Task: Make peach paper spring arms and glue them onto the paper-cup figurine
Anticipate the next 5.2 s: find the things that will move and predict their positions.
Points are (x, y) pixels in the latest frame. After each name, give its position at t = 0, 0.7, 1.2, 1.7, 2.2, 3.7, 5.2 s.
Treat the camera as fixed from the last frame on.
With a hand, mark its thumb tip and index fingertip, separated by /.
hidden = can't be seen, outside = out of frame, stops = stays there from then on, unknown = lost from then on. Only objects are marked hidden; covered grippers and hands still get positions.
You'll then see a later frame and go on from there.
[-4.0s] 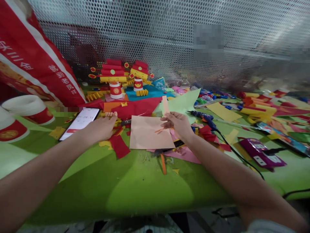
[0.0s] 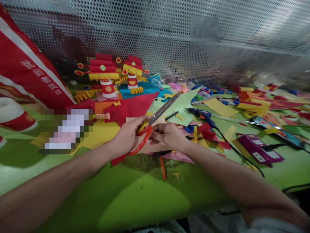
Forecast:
peach paper spring: hidden hidden (151, 131) (155, 121) (166, 113) (164, 120) (158, 117)
red and yellow handled scissors: hidden (151, 122) (146, 119) (144, 121) (145, 122) (145, 125) (138, 120)
right hand: (146, 137)/(149, 137) (149, 135)/(147, 131) (149, 130)/(151, 128) (154, 123)/(155, 120) (165, 114)/(165, 114) (162, 118)/(164, 120) (161, 119)/(157, 117)

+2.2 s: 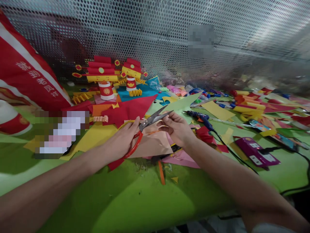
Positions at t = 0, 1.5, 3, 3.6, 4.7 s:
peach paper spring: (165, 117) (163, 124) (157, 120) (144, 132) (149, 129)
red and yellow handled scissors: (143, 125) (144, 128) (137, 123) (137, 119) (137, 119)
left hand: (134, 135)/(139, 118) (135, 138)/(142, 120) (138, 130)/(137, 122) (148, 136)/(149, 131) (149, 136)/(146, 130)
right hand: (164, 118)/(164, 117) (161, 122)/(163, 123) (159, 123)/(155, 121) (150, 136)/(144, 132) (153, 132)/(151, 128)

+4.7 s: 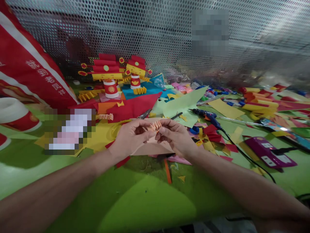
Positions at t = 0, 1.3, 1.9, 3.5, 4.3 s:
peach paper spring: (155, 126) (151, 130) (151, 126) (147, 129) (147, 129)
blue hot glue gun: (207, 116) (207, 116) (207, 116) (207, 116) (212, 111)
left hand: (155, 133)/(152, 128) (152, 133)/(151, 120) (155, 132)/(154, 125) (150, 133)/(151, 128) (150, 134)/(151, 126)
right hand: (160, 129)/(158, 125) (153, 134)/(153, 130) (157, 131)/(155, 127) (169, 121)/(166, 118) (209, 118)/(215, 120)

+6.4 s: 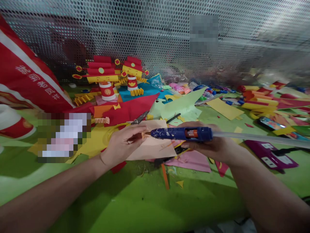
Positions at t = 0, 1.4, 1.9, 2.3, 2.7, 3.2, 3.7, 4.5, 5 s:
peach paper spring: (145, 135) (142, 131) (142, 131) (143, 132) (143, 133) (143, 133) (142, 130) (146, 133) (152, 137)
blue hot glue gun: (184, 133) (194, 127) (185, 132) (183, 133) (183, 133) (184, 132) (237, 92) (201, 117) (204, 119)
left hand: (141, 136)/(148, 132) (144, 135)/(146, 126) (147, 135)/(149, 126) (147, 136)/(150, 125) (149, 137)/(151, 128) (147, 136)/(151, 127) (144, 134)/(146, 125) (148, 138)/(150, 127) (151, 142)/(156, 130)
right hand: (185, 145)/(176, 133) (189, 140)/(185, 126) (183, 143)/(176, 130) (182, 142)/(175, 132) (182, 142)/(175, 131) (182, 140)/(176, 129) (216, 104)/(217, 109) (195, 111)/(195, 112) (158, 142)/(151, 134)

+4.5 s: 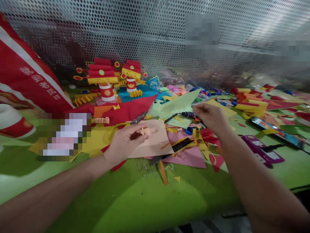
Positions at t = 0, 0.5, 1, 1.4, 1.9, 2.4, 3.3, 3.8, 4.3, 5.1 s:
peach paper spring: (145, 131) (151, 135) (151, 137) (152, 138) (153, 138) (154, 141) (154, 142) (154, 142) (153, 139) (151, 142)
left hand: (147, 136)/(149, 126) (150, 139)/(154, 128) (151, 141)/(157, 131) (151, 142)/(158, 136) (152, 140)/(151, 141) (151, 142)/(151, 145) (150, 142)/(150, 147) (151, 142)/(150, 147) (154, 144)/(154, 140) (154, 146)/(152, 141)
right hand: (191, 111)/(191, 112) (156, 139)/(150, 133) (154, 140)/(154, 137) (151, 141)/(153, 139) (152, 141)/(155, 139) (152, 142)/(155, 143) (153, 144)/(155, 145) (153, 144)/(154, 144) (154, 142)/(155, 137) (154, 143)/(150, 136)

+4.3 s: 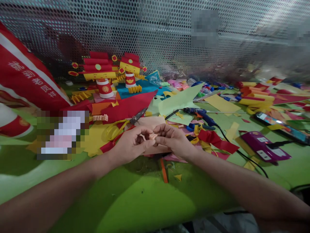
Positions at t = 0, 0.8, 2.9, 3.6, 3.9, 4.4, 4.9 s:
peach paper spring: (153, 137) (151, 140) (160, 130) (165, 124) (168, 121) (171, 117) (169, 119)
paper-cup figurine with red hat: (100, 75) (100, 75) hidden hidden (125, 78) (151, 108) (154, 112)
right hand: (154, 141)/(155, 135) (153, 142)/(149, 134) (161, 133)/(159, 126) (164, 128)/(164, 118) (165, 125)/(168, 113) (166, 121)/(173, 110) (164, 123)/(171, 111)

